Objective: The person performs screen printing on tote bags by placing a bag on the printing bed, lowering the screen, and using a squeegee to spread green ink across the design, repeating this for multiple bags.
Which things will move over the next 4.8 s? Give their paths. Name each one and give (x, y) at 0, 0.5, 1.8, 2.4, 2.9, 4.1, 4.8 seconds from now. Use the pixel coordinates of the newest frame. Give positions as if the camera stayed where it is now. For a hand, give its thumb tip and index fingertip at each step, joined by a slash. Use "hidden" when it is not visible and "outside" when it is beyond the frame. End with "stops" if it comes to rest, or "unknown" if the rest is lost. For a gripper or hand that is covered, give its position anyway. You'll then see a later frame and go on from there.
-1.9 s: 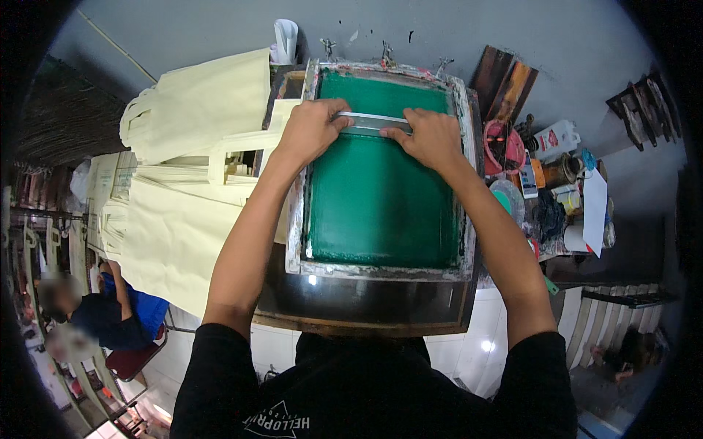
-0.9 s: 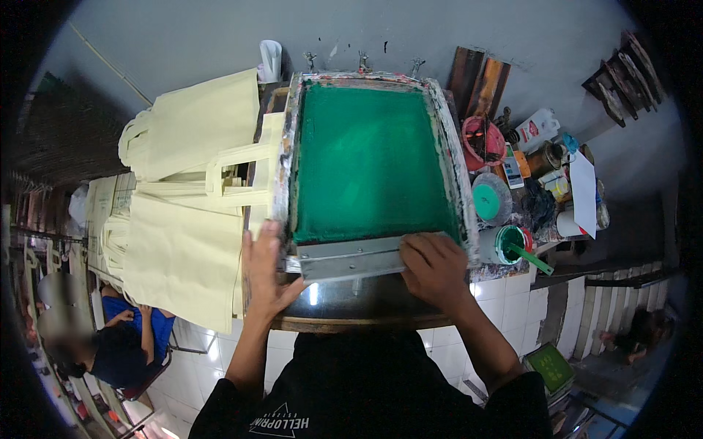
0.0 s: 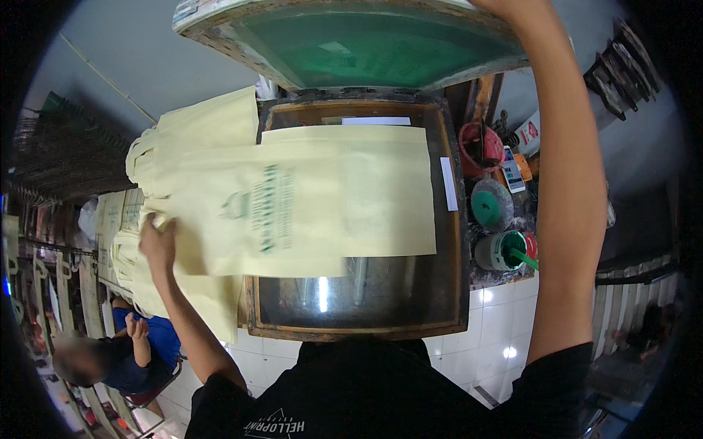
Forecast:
metal squeegee: hidden hidden (362, 227) (366, 259) (352, 108) (360, 260) (346, 34)
green printing screen frame: (368, 42) (363, 40) (369, 176) (363, 178) (360, 181) (360, 181) (342, 116)
cream tote bag: (250, 211) (213, 227) (213, 227) hidden hidden hidden hidden
cream tote bag: (368, 189) (357, 190) (270, 201) (270, 201) (270, 201) (270, 201) (359, 201)
left hand: (177, 217)/(159, 213) (431, 167)/(411, 134) (352, 281)/(360, 282) (358, 289)/(363, 293) (345, 291)/(361, 290) (335, 277)/(327, 249) (276, 203)/(240, 168)
right hand: outside outside (395, 237)/(395, 221) (388, 260)/(390, 254) (368, 111)/(371, 103) (383, 265)/(398, 256) (429, 78)/(445, 48)

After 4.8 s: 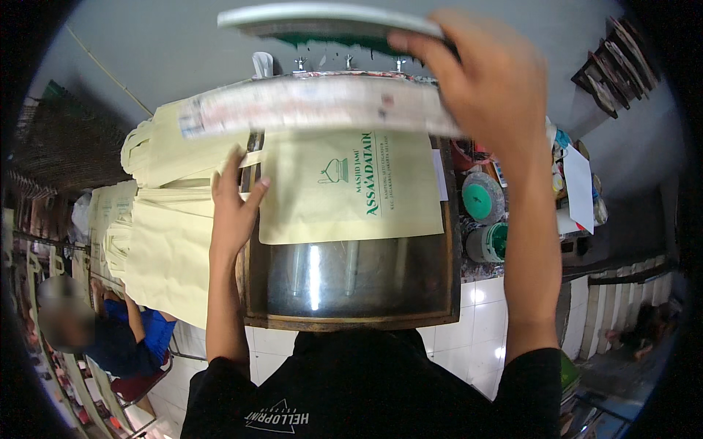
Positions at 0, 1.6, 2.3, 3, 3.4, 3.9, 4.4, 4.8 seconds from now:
metal squeegee: (341, 24) hidden hidden hidden hidden hidden (352, 32) (352, 215)
green printing screen frame: (335, 104) hidden (368, 26) (349, 31) (343, 31) (346, 32) (335, 109) (353, 170)
cream tote bag: (349, 187) (81, 291) hidden hidden hidden hidden hidden hidden
cream tote bag: (176, 258) (166, 264) (337, 203) (345, 186) (348, 185) (348, 183) (264, 184) (264, 184)
left hand: (269, 190)/(235, 156) (185, 228)/(184, 216) (387, 149)/(380, 139) (424, 166)/(411, 133) (428, 159)/(413, 129) (430, 157)/(413, 127) (387, 163)/(386, 142) (344, 274)/(351, 280)

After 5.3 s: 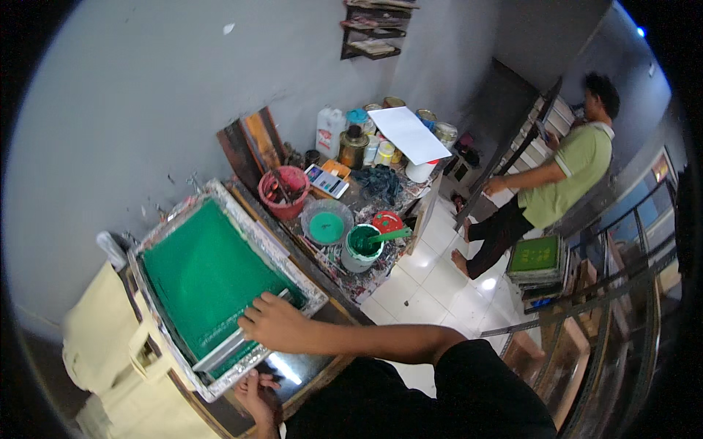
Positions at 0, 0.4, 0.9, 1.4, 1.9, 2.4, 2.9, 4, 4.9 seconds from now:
metal squeegee: (242, 336) (227, 318) (166, 226) (166, 237) (185, 270) (239, 346) (242, 342) (235, 340) (237, 342)
left hand: (252, 372)/(258, 373) (260, 374)/(266, 373) (255, 381)/(268, 374) (149, 249)/(143, 243) (171, 282)/(165, 280) (220, 360)/(214, 359) (220, 371)/(212, 364) (214, 366)/(207, 361) (211, 372)/(203, 364)
right hand: (252, 335)/(250, 325) (238, 314)/(235, 307) (181, 224)/(182, 210) (174, 239)/(188, 219) (195, 269)/(209, 247) (251, 341)/(262, 319) (246, 346)/(251, 325) stops

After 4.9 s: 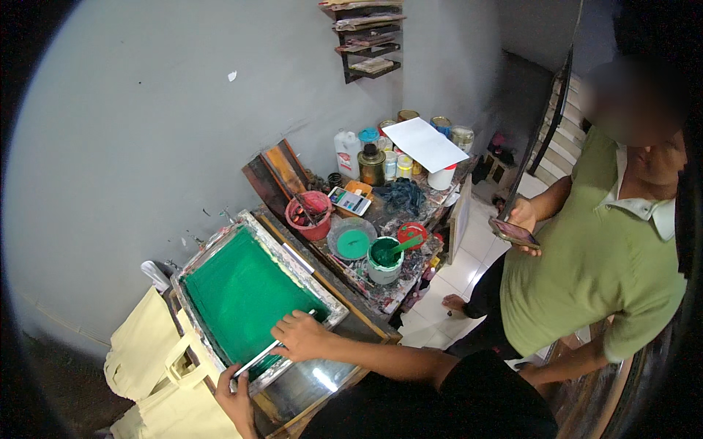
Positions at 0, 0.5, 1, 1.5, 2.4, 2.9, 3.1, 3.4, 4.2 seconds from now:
metal squeegee: (269, 349) (269, 346) (272, 343) (273, 344) (271, 347) (264, 347) (240, 327) (172, 253) (123, 185)
green printing screen frame: (250, 294) (250, 294) (250, 294) (250, 294) (250, 294) (249, 296) (239, 289) (209, 271) (174, 221)
left hand: (244, 376)/(237, 369) (233, 373)/(225, 365) (242, 349)/(235, 342) (243, 343)/(238, 337) (262, 395)/(213, 370) (249, 394)/(204, 389) (212, 386)/(173, 387) (175, 358)/(152, 352) (155, 396)/(150, 397)
right hand: (273, 353)/(280, 335) (270, 351)/(277, 333) (270, 352)/(278, 333) (270, 352)/(278, 334) (272, 353)/(279, 337) (274, 348)/(274, 338) (252, 330)/(245, 318) (177, 258)/(187, 242) (132, 180)/(146, 163)

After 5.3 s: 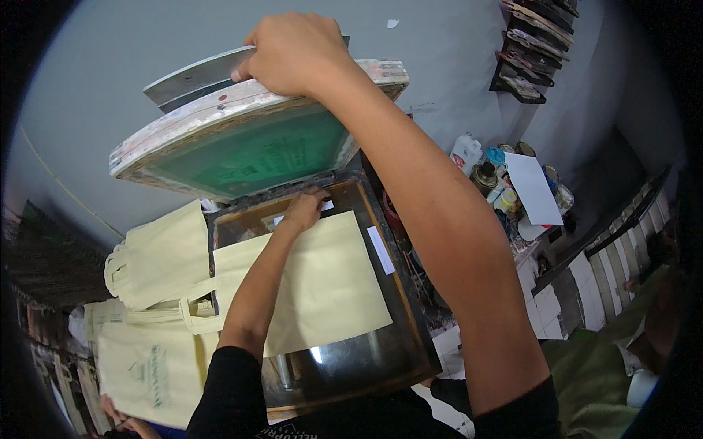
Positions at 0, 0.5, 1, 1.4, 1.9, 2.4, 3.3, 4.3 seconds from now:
metal squeegee: (236, 68) (238, 62) (230, 63) (222, 64) (217, 64) (226, 58) (238, 58) (243, 63)
green printing screen frame: (261, 143) (251, 141) (238, 140) (233, 144) (227, 145) (240, 142) (247, 137) (259, 137)
left hand: (323, 203)/(328, 194) (322, 205)/(331, 201) (321, 205)/(328, 201) (324, 197)/(328, 191) (319, 197)/(324, 190) (322, 203)/(327, 198) (320, 209)/(331, 204) (340, 219)/(336, 200)
right hand: (239, 79)/(257, 50) (239, 72)/(261, 58) (234, 76)/(253, 59) (237, 72)/(249, 64) (234, 69)/(240, 65) (230, 69)/(242, 58) (240, 66)/(259, 51) (256, 62)/(277, 55)

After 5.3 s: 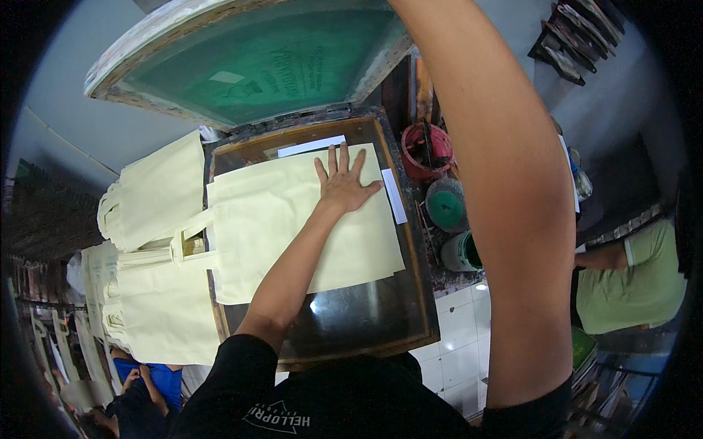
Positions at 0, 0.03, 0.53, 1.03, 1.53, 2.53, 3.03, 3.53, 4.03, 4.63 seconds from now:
metal squeegee: hidden hidden hidden (243, 52) (308, 255) (281, 126) (287, 146) (294, 207) (312, 291) (205, 89)
green printing screen frame: (258, 64) (257, 64) (259, 62) (280, 106) (312, 204) (304, 213) (304, 213) (304, 213) (304, 213) (258, 143)
cream tote bag: (305, 225) (305, 225) (302, 223) (212, 248) (212, 248) (212, 248) (212, 248) (212, 248) (212, 248) (291, 232)
left hand: (381, 184)/(359, 151) (381, 184)/(358, 150) (383, 181)/(352, 150) (350, 173)/(332, 148) (310, 311)/(319, 319) (292, 321)/(312, 319) (267, 154)/(264, 145) (273, 214)/(269, 207) (287, 308)/(276, 285) (226, 251)/(201, 226)
right hand: outside outside outside (271, 55)/(300, 44) (330, 260)/(338, 253) (298, 127)/(307, 118) (293, 158)/(320, 139) (307, 217)/(331, 197) (336, 293)/(347, 282) (262, 96)/(295, 70)

